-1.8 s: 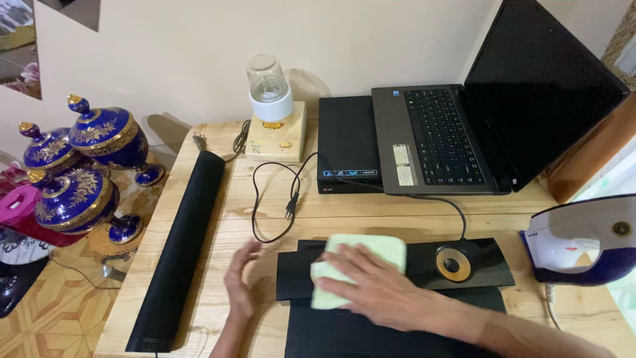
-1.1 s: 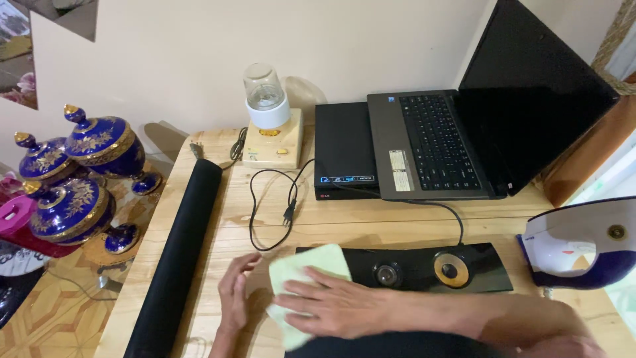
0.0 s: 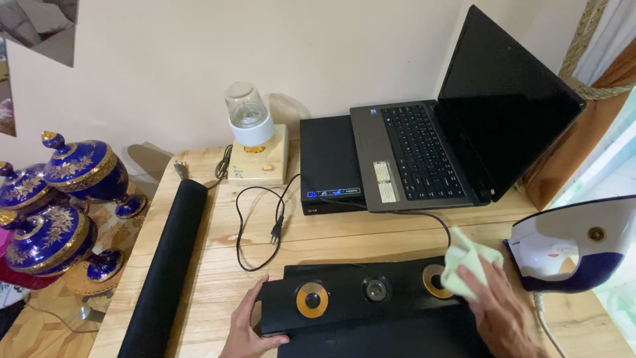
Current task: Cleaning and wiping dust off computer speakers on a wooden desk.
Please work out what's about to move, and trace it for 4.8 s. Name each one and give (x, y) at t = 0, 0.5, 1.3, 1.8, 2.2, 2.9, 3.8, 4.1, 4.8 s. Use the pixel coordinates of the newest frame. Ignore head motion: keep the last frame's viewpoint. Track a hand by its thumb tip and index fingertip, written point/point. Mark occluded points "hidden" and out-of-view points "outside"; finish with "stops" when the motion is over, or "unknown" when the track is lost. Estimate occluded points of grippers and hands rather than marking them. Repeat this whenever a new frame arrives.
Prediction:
light green cloth: (469, 265) (457, 281) (414, 269) (431, 264) (357, 275) (354, 282) (351, 275) (455, 259) (412, 278)
left hand: (290, 340)/(263, 278) (288, 338)/(263, 278) (289, 338)/(263, 276) (287, 335)/(259, 276) (288, 329)/(262, 269) (225, 286)/(235, 263) (248, 330)/(255, 275) (280, 333)/(261, 276) (281, 333)/(261, 273)
right hand: (466, 296)/(464, 268) (442, 315)/(434, 297) (405, 294)/(390, 276) (407, 298)/(399, 259) (348, 325)/(327, 288) (348, 343)/(324, 300) (352, 316)/(332, 286) (432, 283)/(425, 251) (408, 320)/(385, 302)

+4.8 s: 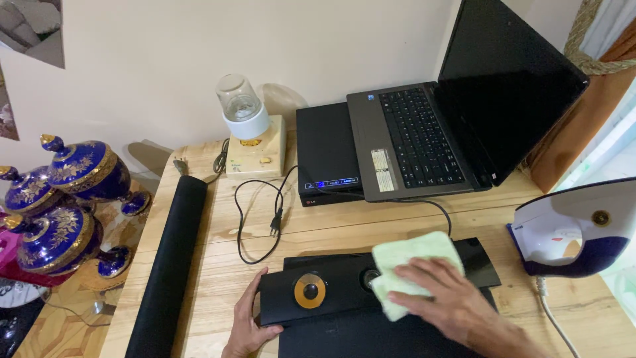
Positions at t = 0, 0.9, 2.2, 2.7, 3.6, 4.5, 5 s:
light green cloth: (415, 268) (306, 284) (290, 286) (384, 277) (464, 236) (456, 240) (335, 265)
left hand: (285, 327)/(263, 269) (239, 307)/(267, 267) (238, 296)/(268, 270) (262, 327)/(263, 267) (287, 328)/(265, 268) (287, 320)/(263, 269) (272, 305)/(249, 260)
right hand: (413, 311)/(388, 294) (330, 333)/(296, 329) (303, 334)/(278, 327) (403, 320)/(373, 310) (471, 255)/(460, 241) (444, 255)/(430, 238) (335, 311)/(310, 290)

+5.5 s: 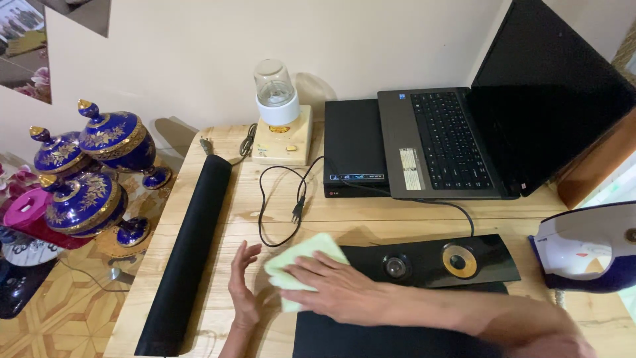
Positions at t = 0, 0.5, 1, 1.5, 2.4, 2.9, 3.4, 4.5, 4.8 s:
light green cloth: (305, 266) (482, 232) (521, 271) (509, 301) (517, 263) (526, 280) (454, 268) (380, 256) (462, 242)
left hand: (257, 273)/(244, 240) (310, 310)/(281, 251) (321, 312)/(285, 248) (302, 305)/(282, 246) (316, 311)/(291, 250) (314, 310)/(291, 250) (312, 312)/(295, 250) (311, 310)/(287, 250) (311, 311)/(289, 251)
right hand: (312, 307)/(284, 293) (483, 245)/(476, 225) (535, 274)/(531, 257) (487, 328)/(524, 301) (523, 277)/(521, 248) (494, 293)/(521, 283) (446, 301)/(445, 280) (396, 291)/(357, 269) (458, 273)/(435, 250)

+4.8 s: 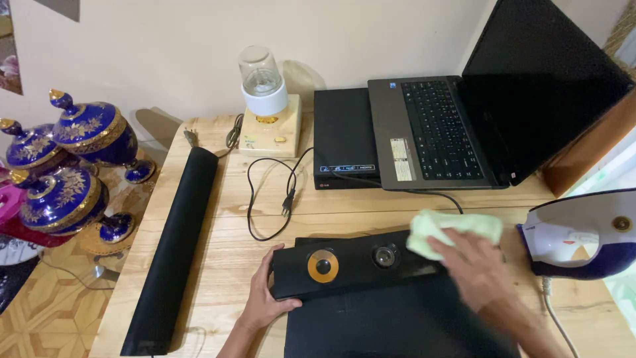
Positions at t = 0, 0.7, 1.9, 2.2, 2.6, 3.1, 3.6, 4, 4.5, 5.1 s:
light green cloth: (453, 232) (448, 226) (506, 233) (504, 237) (494, 235) (455, 240) (455, 240) (453, 239) (452, 240) (460, 238)
black speaker with orange cones: (385, 258) (383, 260) (398, 258) (398, 271) (368, 270) (233, 223) (210, 218) (214, 222) stops
left hand: (305, 304)/(282, 245) (298, 309)/(279, 242) (293, 280)/(303, 277) (293, 294)/(291, 284) (258, 328)/(279, 304) (172, 336)/(166, 311) (185, 317)/(172, 314) (188, 315)/(176, 316) (189, 313)/(190, 299) (230, 296)/(165, 316)
right hand: (450, 263)/(427, 240) (462, 253)/(429, 225) (503, 251)/(504, 236) (500, 254)/(500, 244) (495, 244)/(493, 232) (463, 248)/(465, 238) (461, 250)/(463, 239) (460, 249)/(463, 238) (460, 250)/(460, 237) (468, 251)/(473, 236)

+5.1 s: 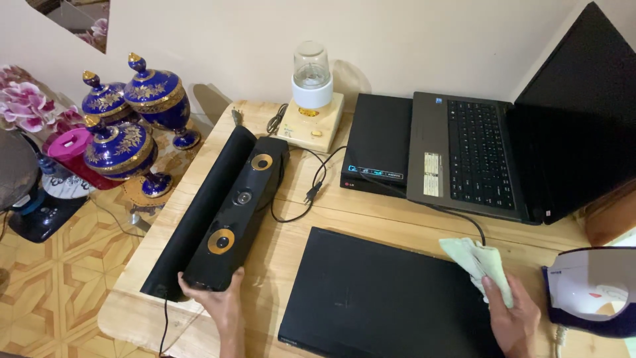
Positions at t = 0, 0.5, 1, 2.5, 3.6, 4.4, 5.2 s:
light green cloth: (480, 266) (473, 269) (472, 270) (468, 269) (540, 287) (616, 327) (516, 300)
long black soundbar: (202, 210) (202, 210) (202, 210) (199, 212) (377, 215) (405, 289) (401, 294)
left hand: (241, 269)/(181, 272) (239, 268)/(186, 268) (240, 270)/(185, 276) (197, 234)/(185, 234) (307, 279)/(297, 220) (341, 309)/(357, 258) (349, 310)/(361, 268)
right hand: (486, 281)/(495, 267) (479, 282)/(491, 267) (479, 283)/(490, 267) (474, 281)/(484, 267) (547, 302)/(548, 290) outside (533, 322)/(529, 291)

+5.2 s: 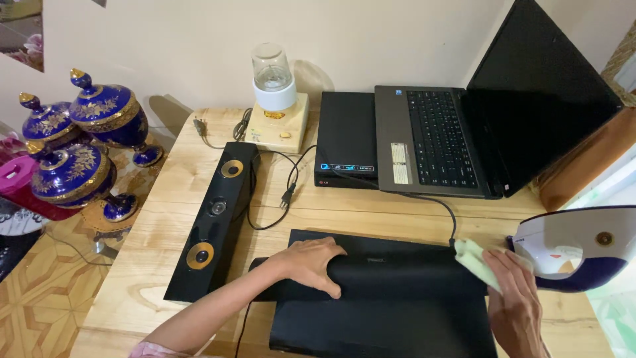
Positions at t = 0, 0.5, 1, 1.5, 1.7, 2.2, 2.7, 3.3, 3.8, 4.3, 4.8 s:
light green cloth: (481, 263) (512, 254) (457, 257) (353, 256) (295, 258) (310, 261) (358, 256) (246, 278) (275, 250) (414, 261) (495, 237)
left hand: (333, 297)/(340, 256) (298, 296)/(294, 243) (247, 268)/(253, 249) (249, 269)/(253, 252) (250, 272)/(254, 255) (246, 282)/(243, 259) (248, 283)/(249, 263) (209, 295)/(212, 291) (211, 290)/(214, 277) (262, 273)/(275, 242) (272, 319)/(269, 248)
right hand: (497, 279)/(491, 252) (521, 274)/(523, 264) (440, 276)/(442, 249) (356, 280)/(334, 259) (303, 280)/(275, 264) (316, 279)/(293, 260) (364, 283)/(346, 262) (234, 282)/(249, 273) (264, 289)/(248, 262) (401, 296)/(398, 277) (500, 241)/(508, 232)

